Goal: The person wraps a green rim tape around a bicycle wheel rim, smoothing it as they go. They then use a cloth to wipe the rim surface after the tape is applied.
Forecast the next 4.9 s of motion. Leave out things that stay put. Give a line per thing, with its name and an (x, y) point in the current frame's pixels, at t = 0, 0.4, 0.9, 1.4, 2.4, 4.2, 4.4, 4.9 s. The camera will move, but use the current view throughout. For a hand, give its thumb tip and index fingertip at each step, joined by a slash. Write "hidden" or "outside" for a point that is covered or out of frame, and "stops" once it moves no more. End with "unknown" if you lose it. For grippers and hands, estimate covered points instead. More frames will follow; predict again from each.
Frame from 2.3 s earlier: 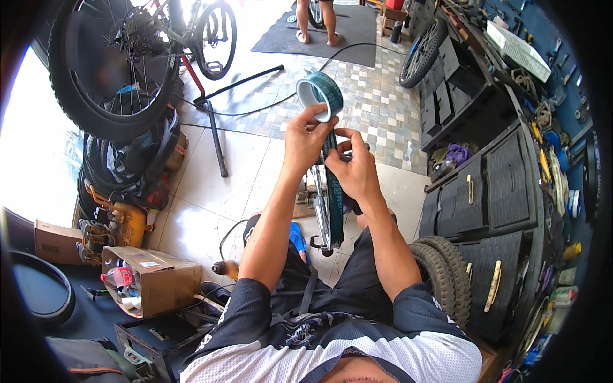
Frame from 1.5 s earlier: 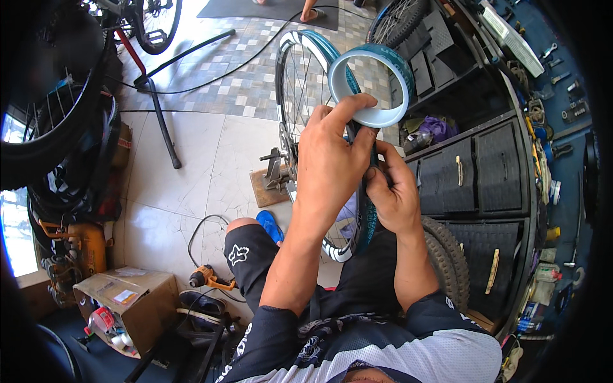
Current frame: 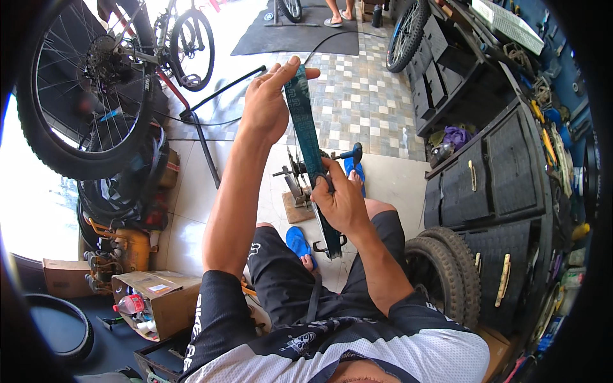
roll of green rim tape: (293, 75) (286, 68) (281, 65) (268, 57) (272, 48) (278, 43) (276, 50) (278, 54)
left hand: (289, 60)/(313, 74) (288, 61)/(302, 67) (288, 72)/(296, 64) (281, 77)/(283, 58) (251, 54)/(269, 52) (296, 62)/(293, 55) (297, 66)/(290, 59) (298, 71)/(290, 66)
right hand: (317, 182)/(319, 163) (317, 184)/(320, 164) (316, 187)/(320, 170) (313, 191)/(318, 172) (314, 200)/(319, 179) (323, 202)/(326, 182) stops

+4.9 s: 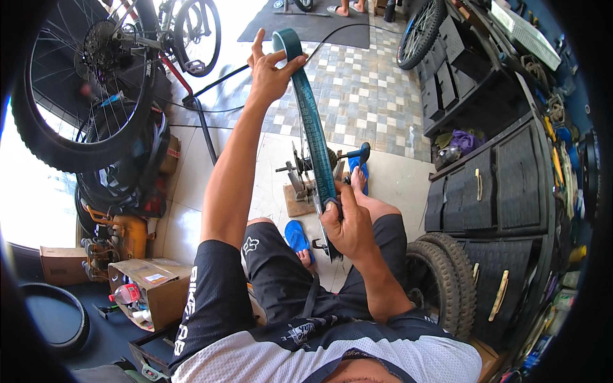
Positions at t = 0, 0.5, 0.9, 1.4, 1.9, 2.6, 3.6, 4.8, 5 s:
roll of green rim tape: (287, 44) (291, 46) (299, 44) (308, 58) (319, 76) hidden (317, 88) (363, 282) (362, 283)
bicycle wheel without tire: (319, 163) (318, 166) (317, 167) (318, 165) (323, 167) (321, 168) (317, 172) (341, 162) (345, 161)
purple-grey cloth: hidden hidden (354, 253) (322, 206) (355, 166) (319, 209) (355, 178) (356, 234) (359, 234)
left hand: (309, 64)/(300, 57) (309, 63)/(297, 61) (319, 60)/(313, 63) (320, 59)/(318, 59) (323, 93)/(315, 81) (307, 51)/(308, 56) (322, 98)/(314, 85) (349, 274)/(351, 266) (346, 275)/(350, 270)
right hand: (327, 204)/(330, 183) (328, 203)/(331, 181) (344, 221)/(348, 191) (338, 171)/(351, 135) (312, 108)/(334, 83) (336, 176)/(353, 147) (316, 122)/(332, 104) (358, 265)/(362, 250) (359, 265)/(361, 255)

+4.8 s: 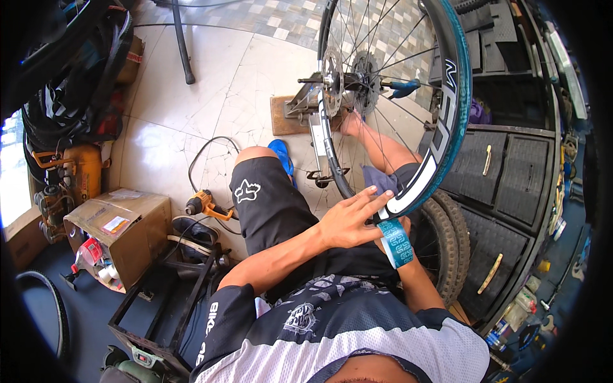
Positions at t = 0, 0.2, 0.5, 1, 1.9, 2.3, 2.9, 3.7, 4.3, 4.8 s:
roll of green rim tape: (395, 243) (393, 244) (420, 218) (467, 106) (475, 14) outside outside hidden hidden outside
bicycle wheel without tire: (383, 91) (387, 92) (385, 84) (402, 120) (394, 109) (401, 109) (398, 106) (400, 106) (397, 100) (394, 100)
left hand: (375, 230)/(384, 224) (372, 231)/(381, 227) (391, 214)/(408, 207) (471, 153)/(471, 115) (496, 55)/(476, 39) (459, 23)/(469, 25) outside unknown
right hand: (377, 216)/(386, 201) (378, 216)/(382, 205) (380, 210)/(389, 192) (404, 150)/(409, 117) (392, 148)/(398, 116) (396, 158)/(404, 124) (389, 159)/(399, 127) (388, 167)/(398, 136) (390, 173)/(399, 141) (391, 174)/(397, 144)

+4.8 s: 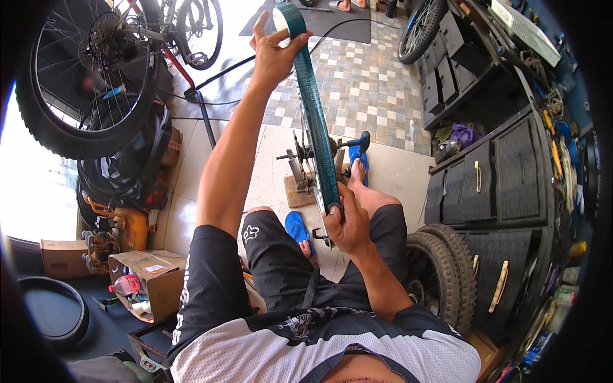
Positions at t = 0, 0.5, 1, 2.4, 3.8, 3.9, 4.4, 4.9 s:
roll of green rim tape: (289, 22) (287, 31) (287, 37) (296, 42) (298, 74) (302, 84) (307, 201) (299, 207)
bicycle wheel without tire: (319, 153) (319, 153) (319, 154) (321, 155) (324, 175) (327, 176) (318, 152) (316, 151)
left hand: (309, 39)/(306, 32) (307, 47)/(302, 41) (305, 53)/(300, 47) (314, 62)/(300, 59) (317, 102)/(313, 91) (320, 114)/(316, 102) (329, 208)/(328, 187) (330, 217)/(328, 198)
right hand: (330, 206)/(334, 184) (331, 206)/(334, 184) (330, 206)/(332, 182) (323, 144)/(342, 111) (319, 137)/(339, 109) (319, 136)/(336, 112) (324, 211)/(334, 180) (325, 216)/(333, 185)

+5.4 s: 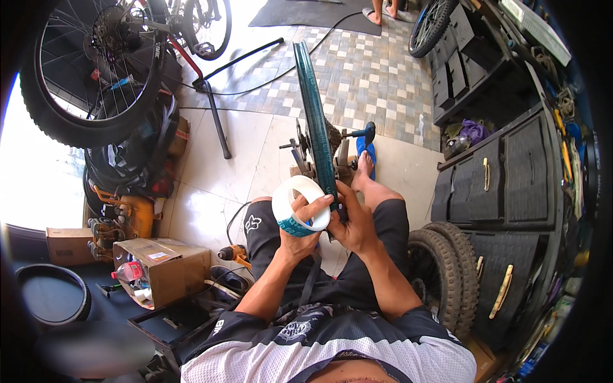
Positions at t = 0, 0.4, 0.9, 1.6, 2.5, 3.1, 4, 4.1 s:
roll of green rim tape: (301, 206) (303, 209) (293, 206) (279, 169) (303, 216) (301, 116) (306, 81) (307, 83)
bicycle wheel without tire: (317, 139) (318, 135) (318, 138) (333, 135) (322, 137) (318, 140) (319, 153) (319, 155)
left hand: (330, 216)/(329, 197) (330, 221)/(332, 200) (273, 227)/(298, 226) (248, 198)/(266, 182) (313, 259)/(302, 247) (328, 154)/(318, 140) (320, 121)/(321, 106) (322, 119)/(323, 105)
right hand: (325, 212)/(335, 180) (328, 213)/(336, 181) (326, 210)/(334, 178) (310, 189)/(320, 157) (320, 232)/(329, 202) (321, 204)/(327, 178) (324, 197)/(330, 172) (324, 199)/(330, 174)

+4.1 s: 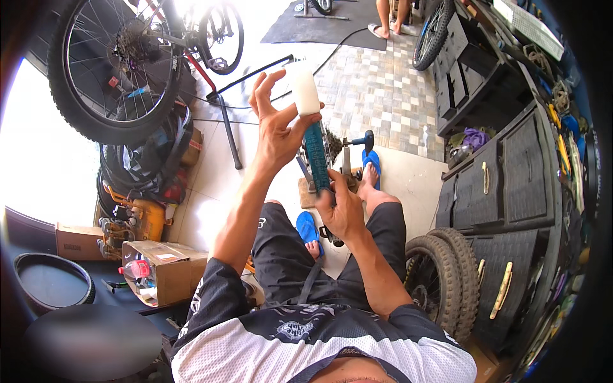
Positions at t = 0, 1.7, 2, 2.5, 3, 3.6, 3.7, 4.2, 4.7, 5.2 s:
roll of green rim tape: (304, 88) (266, 110) (271, 107) (268, 113) (292, 60) (302, 83) (301, 84) (302, 82) stops
left hand: (317, 119)/(318, 107) (271, 112)/(274, 97) (273, 110)/(275, 91) (269, 101)/(257, 94) (297, 74)/(291, 52) (303, 87)/(303, 73) (302, 89)/(303, 75) (306, 91)/(304, 76) (302, 92)/(307, 79) (303, 87)/(312, 75)

